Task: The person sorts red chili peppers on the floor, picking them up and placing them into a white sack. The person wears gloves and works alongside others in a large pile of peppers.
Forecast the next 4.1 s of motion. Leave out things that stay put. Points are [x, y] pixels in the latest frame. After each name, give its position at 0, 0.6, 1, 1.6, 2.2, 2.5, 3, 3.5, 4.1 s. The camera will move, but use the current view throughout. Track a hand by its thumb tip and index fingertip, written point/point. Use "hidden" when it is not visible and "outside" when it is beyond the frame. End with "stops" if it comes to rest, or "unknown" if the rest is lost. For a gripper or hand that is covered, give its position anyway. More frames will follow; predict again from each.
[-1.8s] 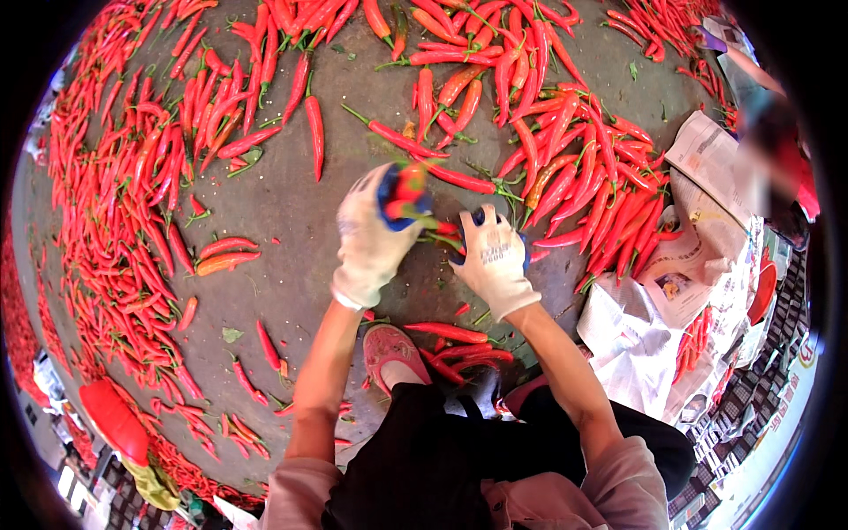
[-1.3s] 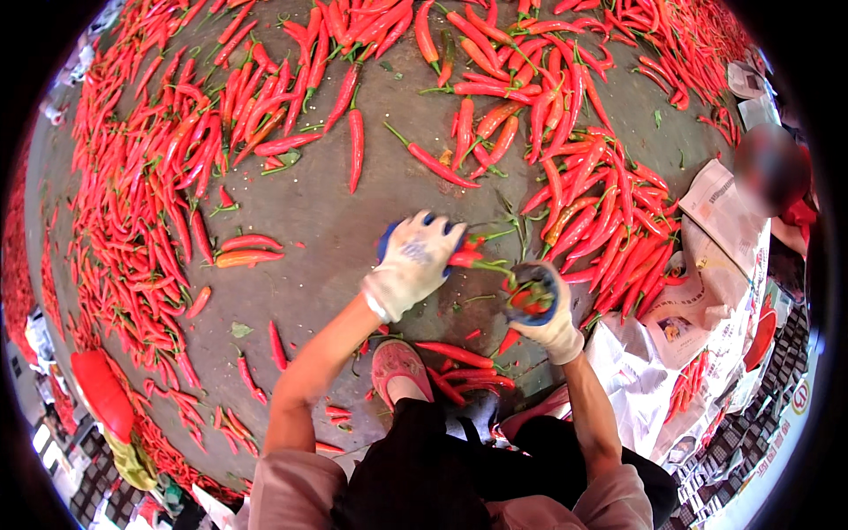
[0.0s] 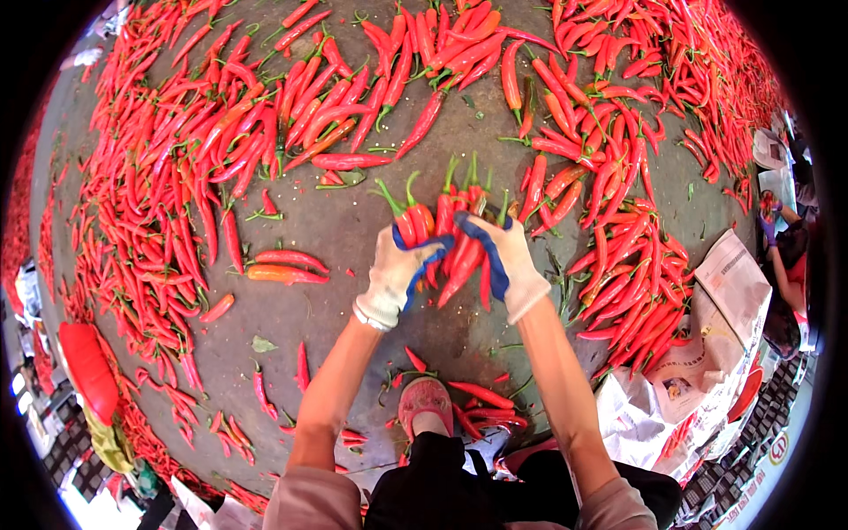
bunch of red chili peppers: [448, 232] [461, 286] [455, 276] [614, 364] [660, 447] [668, 453] [668, 453] hidden hidden
left hand: [443, 243]/[437, 233] [462, 303]/[469, 251] [448, 292]/[442, 247] [582, 408]/[599, 378] [656, 459]/[654, 459] [663, 470]/[648, 473] [639, 449]/[644, 439] [651, 430]/[661, 413] [424, 138]/[408, 107]
right hand: [464, 219]/[462, 211] [472, 310]/[496, 266] [469, 296]/[488, 249] [619, 412]/[619, 361] [661, 451]/[664, 430] [669, 446]/[678, 433] [660, 438]/[672, 431] [689, 432]/[702, 424] [581, 378]/[585, 345]

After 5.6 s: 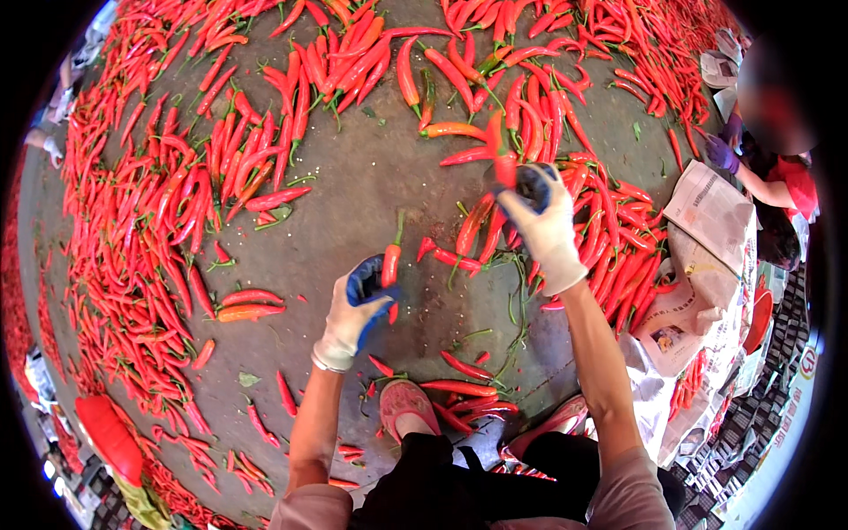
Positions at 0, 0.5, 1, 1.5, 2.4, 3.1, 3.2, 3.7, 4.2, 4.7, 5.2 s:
bunch of long red chili peppers: [505, 166] [524, 135] [502, 186] [536, 138] [437, 141] [558, 249] [553, 269] [577, 292] [556, 296] [516, 293] [533, 297]
bunch of orange-red chili peppers: hidden hidden hidden hidden hidden hidden hidden hidden [449, 260] [416, 266] [429, 334]
red chili pepper: [391, 269] [405, 232] [388, 229] [392, 219] [372, 238] [420, 265] [425, 270] [473, 373] hidden hidden hidden
red chili pepper: [466, 156] [466, 156] [466, 156] [466, 156] [392, 249] [444, 254] [452, 264] hidden hidden hidden hidden
left hand: [397, 292]/[391, 262] [411, 229]/[422, 217] [395, 221]/[398, 211] [407, 224]/[393, 202] [394, 252]/[396, 230] [443, 273]/[456, 247] [450, 283]/[462, 254] [473, 377]/[490, 345] [432, 253]/[456, 232] [433, 267]/[426, 242] [446, 348]/[449, 325]
right hand: [501, 192]/[511, 172] [512, 140]/[530, 140] [492, 197]/[497, 170] [533, 152]/[522, 127] [446, 163]/[449, 123] [585, 239]/[557, 202] [583, 264]/[554, 223] [596, 285]/[579, 249] [566, 285]/[548, 255] [505, 280]/[501, 260] [534, 284]/[521, 272]

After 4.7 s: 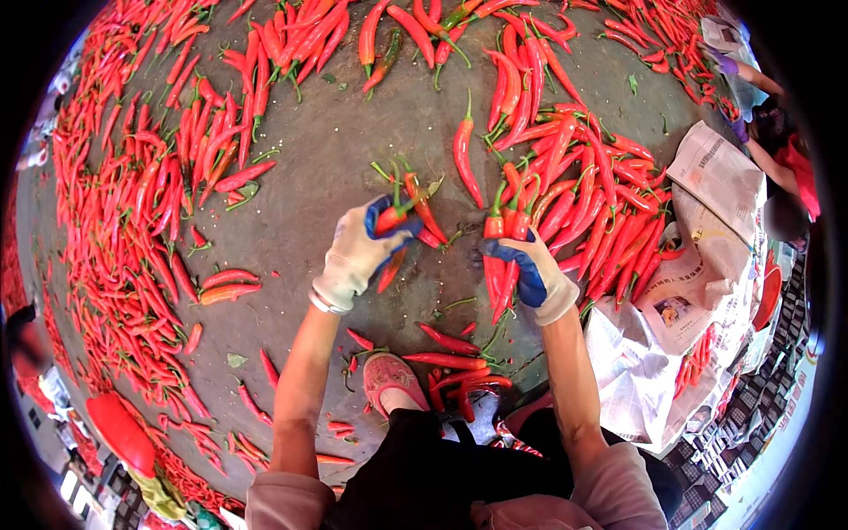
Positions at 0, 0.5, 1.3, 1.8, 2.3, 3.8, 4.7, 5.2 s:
bunch of long red chili peppers: [504, 258] [522, 263] [463, 145] [507, 330] [380, 60] [447, 225] [433, 236] [430, 290]
bunch of orange-red chili peppers: [392, 232] [407, 304] [380, 258] [328, 258] [294, 98] [365, 209] [355, 287] [377, 301]
left hand: [410, 232]/[402, 206] [424, 319]/[430, 294] [385, 248]/[383, 223] [309, 241]/[335, 205] [294, 67]/[289, 69] [366, 237]/[345, 196] [353, 263]/[352, 250] [390, 285]/[386, 274]
right hand: [490, 244]/[485, 222] [523, 248]/[509, 235] [461, 174]/[488, 139] [514, 357]/[495, 312] [359, 37]/[353, 42] [424, 222]/[426, 211] [405, 232]/[413, 225] [408, 291]/[409, 286]

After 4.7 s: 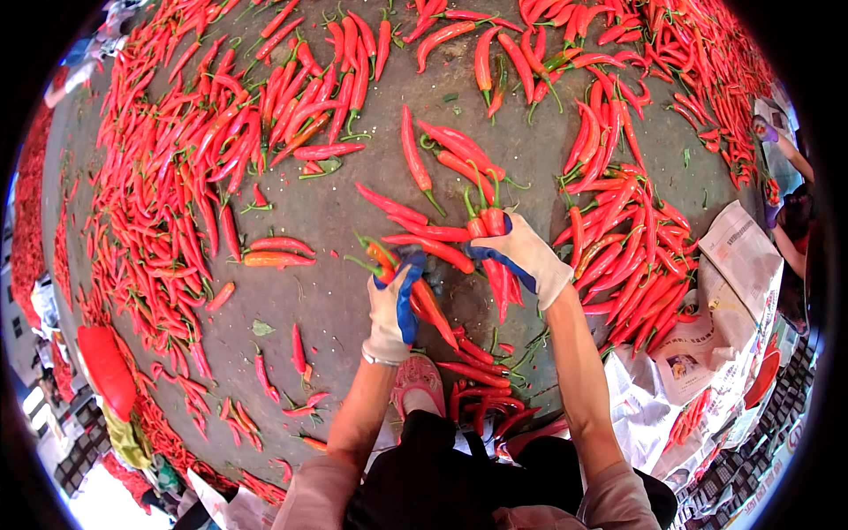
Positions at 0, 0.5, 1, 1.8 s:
bunch of long red chili peppers: [494, 254] [483, 302] [647, 316] [544, 254]
bunch of orange-red chili peppers: [411, 285] [424, 303] [605, 272] [416, 197]
left hand: [415, 262]/[415, 249] [441, 291]/[438, 279] [616, 300]/[611, 260] [397, 204]/[419, 169]
right hand: [471, 244]/[478, 240] [464, 300]/[464, 295] [670, 304]/[657, 273] [534, 236]/[528, 209]

